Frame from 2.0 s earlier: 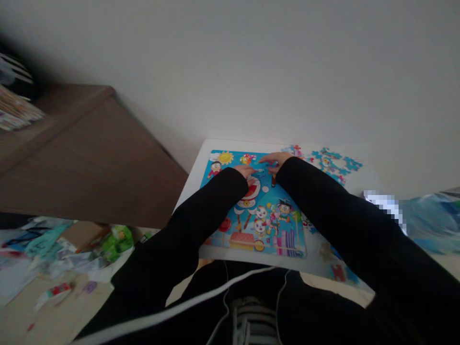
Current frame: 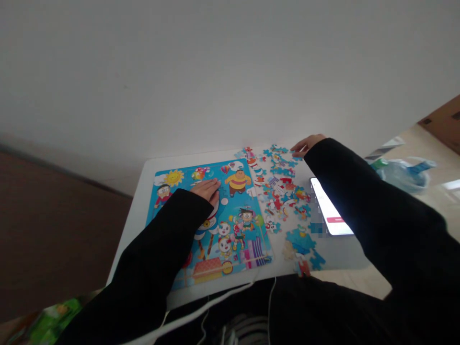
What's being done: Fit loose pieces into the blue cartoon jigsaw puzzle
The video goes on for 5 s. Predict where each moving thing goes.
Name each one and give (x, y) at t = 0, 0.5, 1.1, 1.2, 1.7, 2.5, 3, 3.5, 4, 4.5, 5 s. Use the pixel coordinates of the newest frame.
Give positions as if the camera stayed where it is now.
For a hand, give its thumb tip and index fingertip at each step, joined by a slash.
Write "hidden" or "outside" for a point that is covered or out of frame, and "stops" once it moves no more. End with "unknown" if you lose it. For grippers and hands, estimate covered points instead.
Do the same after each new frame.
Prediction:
pink and orange puzzle piece: (304, 267) (304, 267) (290, 246) (290, 237) (283, 235) (283, 235) (283, 235) (281, 226) (279, 226) (277, 226) (224, 264)
white puzzle piece with cartoon face: (271, 226) (271, 226) (271, 226) (271, 226) (271, 213) (270, 203) (287, 254) stops
bunch of blue puzzle pieces: (303, 243) (303, 243) (292, 221) (292, 215) hidden hidden (294, 218) stops
left hand: (216, 191)/(220, 183) (217, 191)/(220, 182) (218, 190)/(219, 182) (218, 190)/(220, 182) (218, 190)/(220, 182) (172, 224)/(172, 208) (222, 285)/(224, 260) (271, 278)/(271, 258) (263, 269)/(264, 257) (191, 295)/(191, 289) (190, 289)/(192, 281)
right hand: (293, 154)/(291, 151) (305, 263)/(293, 233) (283, 246)/(277, 224) (289, 238)/(284, 217) (271, 216)/(269, 206) (274, 202)/(273, 196) (296, 251)/(290, 251) (284, 226)/(277, 219) (278, 228)/(275, 217) (277, 223)/(279, 219) (228, 256)/(235, 250)

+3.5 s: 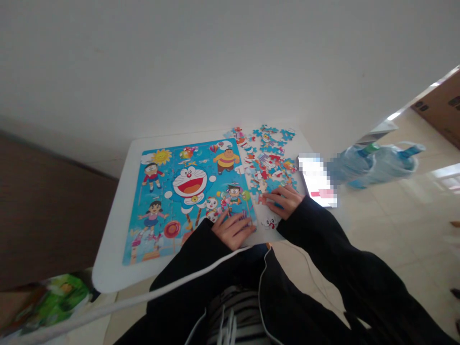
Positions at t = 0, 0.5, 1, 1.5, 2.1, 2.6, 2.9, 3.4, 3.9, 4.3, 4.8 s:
pink and orange puzzle piece: (264, 199) (262, 199) (261, 199) (207, 228) (180, 246) (182, 244) (185, 246) (188, 241) (194, 241) (193, 243) (190, 244)
left hand: (252, 244)/(254, 229) (245, 236)/(247, 227) (176, 260)/(176, 254) (176, 256)/(178, 248) (179, 251)/(182, 244) (181, 253)/(185, 247) (184, 255)/(187, 249) (190, 257)/(194, 247) stops
right hand: (268, 201)/(263, 195) (262, 202)/(261, 193) (262, 198)/(264, 195) (211, 225)/(219, 221) (190, 242)/(191, 243) (192, 244)/(190, 243) (196, 246)/(193, 245) (198, 243)/(195, 242) (212, 246)/(207, 249) (211, 248)/(208, 250) (202, 251)/(199, 252)

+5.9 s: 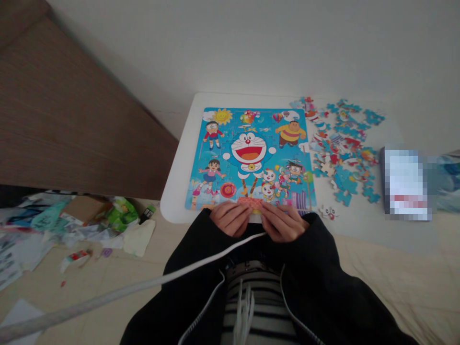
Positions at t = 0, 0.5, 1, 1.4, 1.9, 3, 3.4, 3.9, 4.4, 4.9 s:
yellow and blue puzzle piece: hidden hidden hidden hidden hidden hidden hidden hidden (377, 152) (367, 156)
left hand: (247, 215)/(253, 211) (252, 219)/(256, 211) (246, 219)/(250, 213) (243, 220)/(248, 215) (243, 220)/(247, 216) (240, 217)/(246, 213) (238, 209)/(245, 204) (239, 209)/(249, 201) stops
right hand: (264, 215)/(258, 214) (267, 214)/(263, 210) (266, 215)/(262, 210) (265, 213)/(257, 210) (265, 212)/(259, 211) (250, 214)/(243, 211) (339, 198)/(335, 193) (353, 189)/(351, 186) (343, 183)/(341, 173) (365, 155)/(370, 151)

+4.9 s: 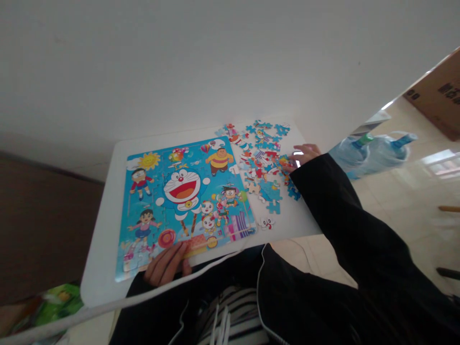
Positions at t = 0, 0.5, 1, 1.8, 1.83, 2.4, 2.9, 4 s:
pink patterned puzzle piece: hidden hidden (278, 155) (273, 163) (270, 166) (183, 252) (179, 250) (197, 244)
yellow and blue puzzle piece: (285, 164) (287, 153) (276, 176) (276, 176) (276, 176) hidden hidden hidden
left hand: (184, 255)/(188, 245) (185, 256)/(190, 244) (184, 256)/(189, 246) (183, 260)/(189, 251) (182, 261)/(188, 252) (171, 271)/(172, 266) (175, 262)/(175, 256) (192, 263)/(195, 251)
right hand: (283, 163)/(288, 159) (287, 160)/(291, 155) (273, 159)/(278, 152) (278, 163)/(278, 156) (274, 168)/(274, 160) (188, 248)/(185, 240) (182, 251)/(181, 240) (205, 242)/(202, 238)

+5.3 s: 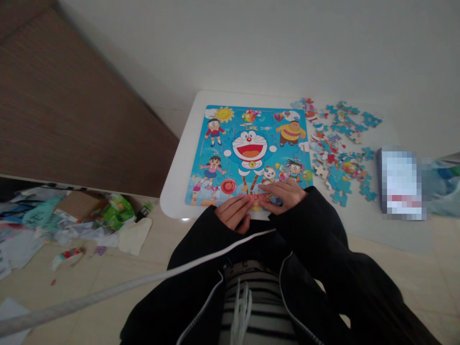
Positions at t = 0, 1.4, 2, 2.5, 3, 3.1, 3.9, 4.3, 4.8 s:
left hand: (245, 214)/(254, 203) (245, 212)/(253, 202) (248, 212)/(255, 201) (248, 210)/(254, 204) (249, 209)/(257, 204) (248, 209)/(257, 204) (252, 209)/(261, 203) (256, 206)/(265, 200) (253, 205)/(262, 201)
right hand: (259, 198)/(258, 187) (258, 195)/(258, 191) (257, 201)/(255, 197) (262, 208)/(256, 206) (269, 214)/(263, 212) (276, 216)/(270, 214) (316, 217)/(314, 215) (332, 204)/(327, 202) (374, 184)/(371, 178)

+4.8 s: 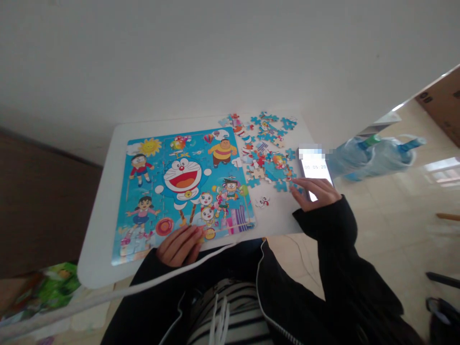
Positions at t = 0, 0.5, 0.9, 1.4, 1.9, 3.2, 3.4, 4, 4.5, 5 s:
red puzzle piece: hidden hidden (278, 147) (273, 151) (267, 185) stops
multicolored puzzle piece: hidden hidden hidden hidden hidden (255, 167) (256, 164) (255, 161) (230, 208) (222, 203)
right hand: (293, 187)/(291, 181) (276, 174)/(272, 160) (280, 144)/(279, 143) (277, 150)/(273, 146) (267, 181)/(267, 180) (257, 171)/(254, 167) (254, 175)/(253, 163) (253, 167)/(259, 162) (233, 211)/(236, 208) (225, 219)/(218, 198)

